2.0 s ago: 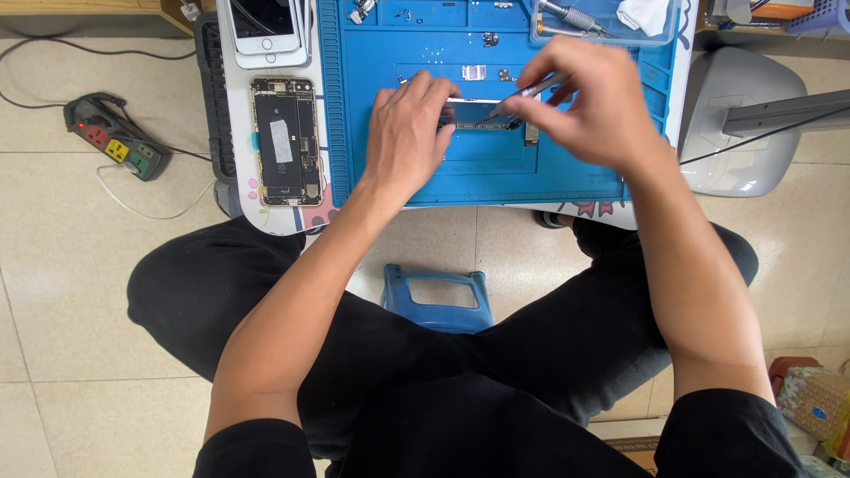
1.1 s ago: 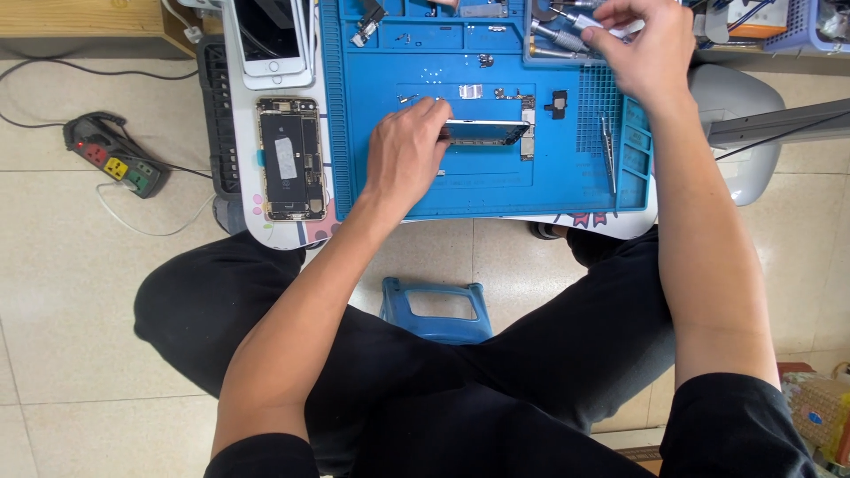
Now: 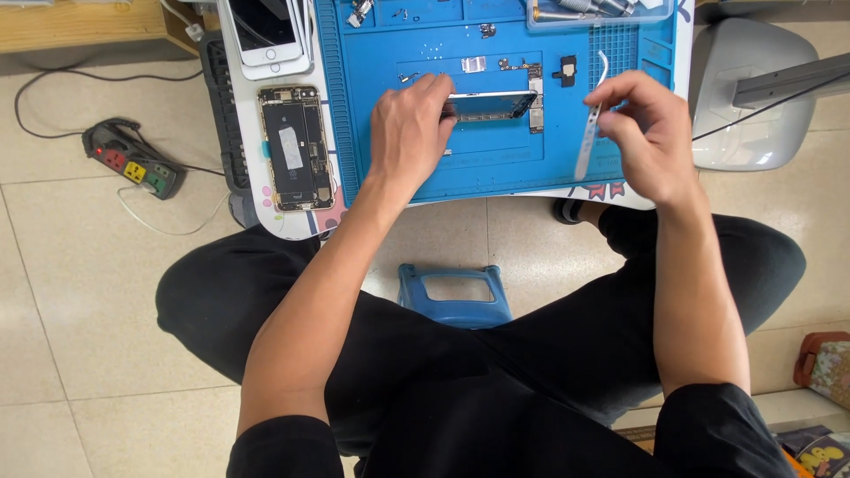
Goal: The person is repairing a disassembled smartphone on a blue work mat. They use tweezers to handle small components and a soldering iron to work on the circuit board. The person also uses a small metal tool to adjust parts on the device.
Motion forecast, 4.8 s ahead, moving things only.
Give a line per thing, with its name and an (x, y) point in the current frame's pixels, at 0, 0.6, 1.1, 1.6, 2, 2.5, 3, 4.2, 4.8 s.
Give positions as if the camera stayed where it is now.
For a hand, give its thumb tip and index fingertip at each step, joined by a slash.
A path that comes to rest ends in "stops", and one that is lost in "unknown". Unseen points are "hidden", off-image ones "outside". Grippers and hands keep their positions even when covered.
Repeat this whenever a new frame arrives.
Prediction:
curved metal tweezers: (590, 122) (516, 114) (503, 121) (494, 126) (494, 126) (521, 120) (655, 77) (612, 117) (591, 108)
silver precision screwdriver: (604, 4) (604, 4) (604, 4) (604, 4) (604, 4) (604, 4) (604, 4) (604, 4) outside
left hand: (451, 115)/(443, 108) (445, 118)/(442, 104) (438, 116)/(438, 104) (420, 113)/(438, 105) (421, 114)/(443, 99) (418, 111)/(448, 95) (427, 112)/(450, 92) (418, 111)/(449, 91) (409, 116)/(451, 80)
right hand: (609, 118)/(590, 104) (498, 129)/(501, 124) (479, 124)/(480, 125) (473, 127)/(475, 125) (474, 128)/(476, 126) (491, 121)/(490, 124) (623, 73)/(617, 83) (626, 103)/(608, 99) outside

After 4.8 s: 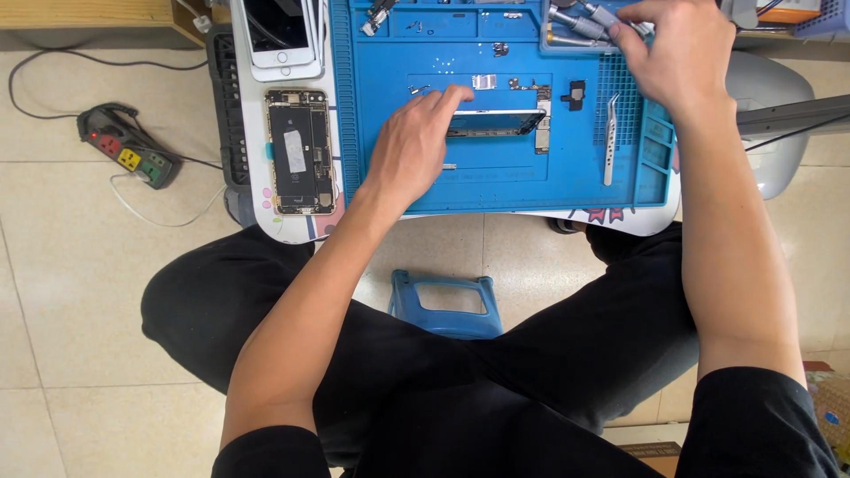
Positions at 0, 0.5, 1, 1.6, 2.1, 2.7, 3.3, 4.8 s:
white-edged phone screen assembly: (491, 122) (488, 119) (463, 127) (457, 122) (455, 122) (453, 123) (440, 125) (441, 125)
silver precision screwdriver: (604, 19) (548, 65) (477, 124) (469, 117) (470, 116) (470, 115) (437, 122) (439, 123)
left hand: (419, 129)/(465, 98) (421, 130)/(454, 110) (425, 140)/(457, 108) (425, 135)/(447, 118) (425, 135)/(445, 118) (421, 140)/(445, 121) (422, 132)/(438, 118) (430, 127)/(431, 126)
right hand: (617, 23)/(624, 14) outside/(667, 8) (484, 113)/(483, 117) (460, 116)/(467, 116) (460, 116)/(466, 115) (459, 116)/(465, 116) (454, 107)/(440, 104) (446, 100)/(438, 99)

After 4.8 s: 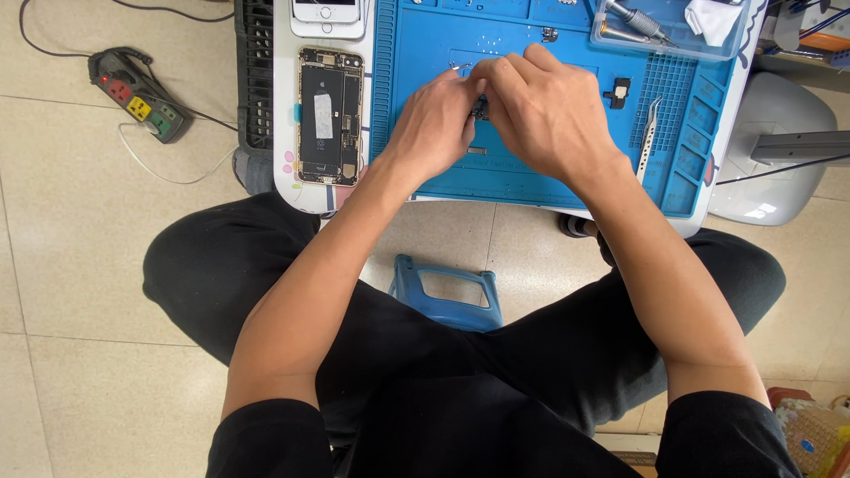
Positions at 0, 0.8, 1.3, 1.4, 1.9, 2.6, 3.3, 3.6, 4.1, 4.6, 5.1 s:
white-edged phone screen assembly: (481, 106) (482, 107) (484, 107) (485, 107) (487, 107) (530, 111) stops
curved metal tweezers: (648, 141) (648, 141) (648, 141) (648, 141) (648, 141) (648, 141) (648, 141) (661, 145) (682, 131) (753, 118) (689, 128)
silver precision screwdriver: (483, 102) (486, 102) (496, 103) (496, 104) (504, 105) (718, 13) (672, 15) stops
left hand: (469, 107)/(470, 106) (460, 115)/(482, 99) (464, 114)/(486, 97) (464, 113)/(484, 99) (466, 112)/(488, 85) (472, 115)/(496, 92) (475, 117)/(498, 88) (472, 124)/(498, 96) (476, 123)/(501, 96) (481, 117)/(502, 89) (470, 115)/(498, 90)
right hand: (497, 78)/(488, 76) (501, 89)/(491, 80) (500, 104)/(495, 88) (502, 104)/(494, 89) (506, 102)/(498, 89) (700, 2)/outside (694, 40)/(707, 29) (661, 144)/(669, 150) (673, 154)/(682, 147) (719, 108)/(727, 101) (627, 115)/(635, 109)

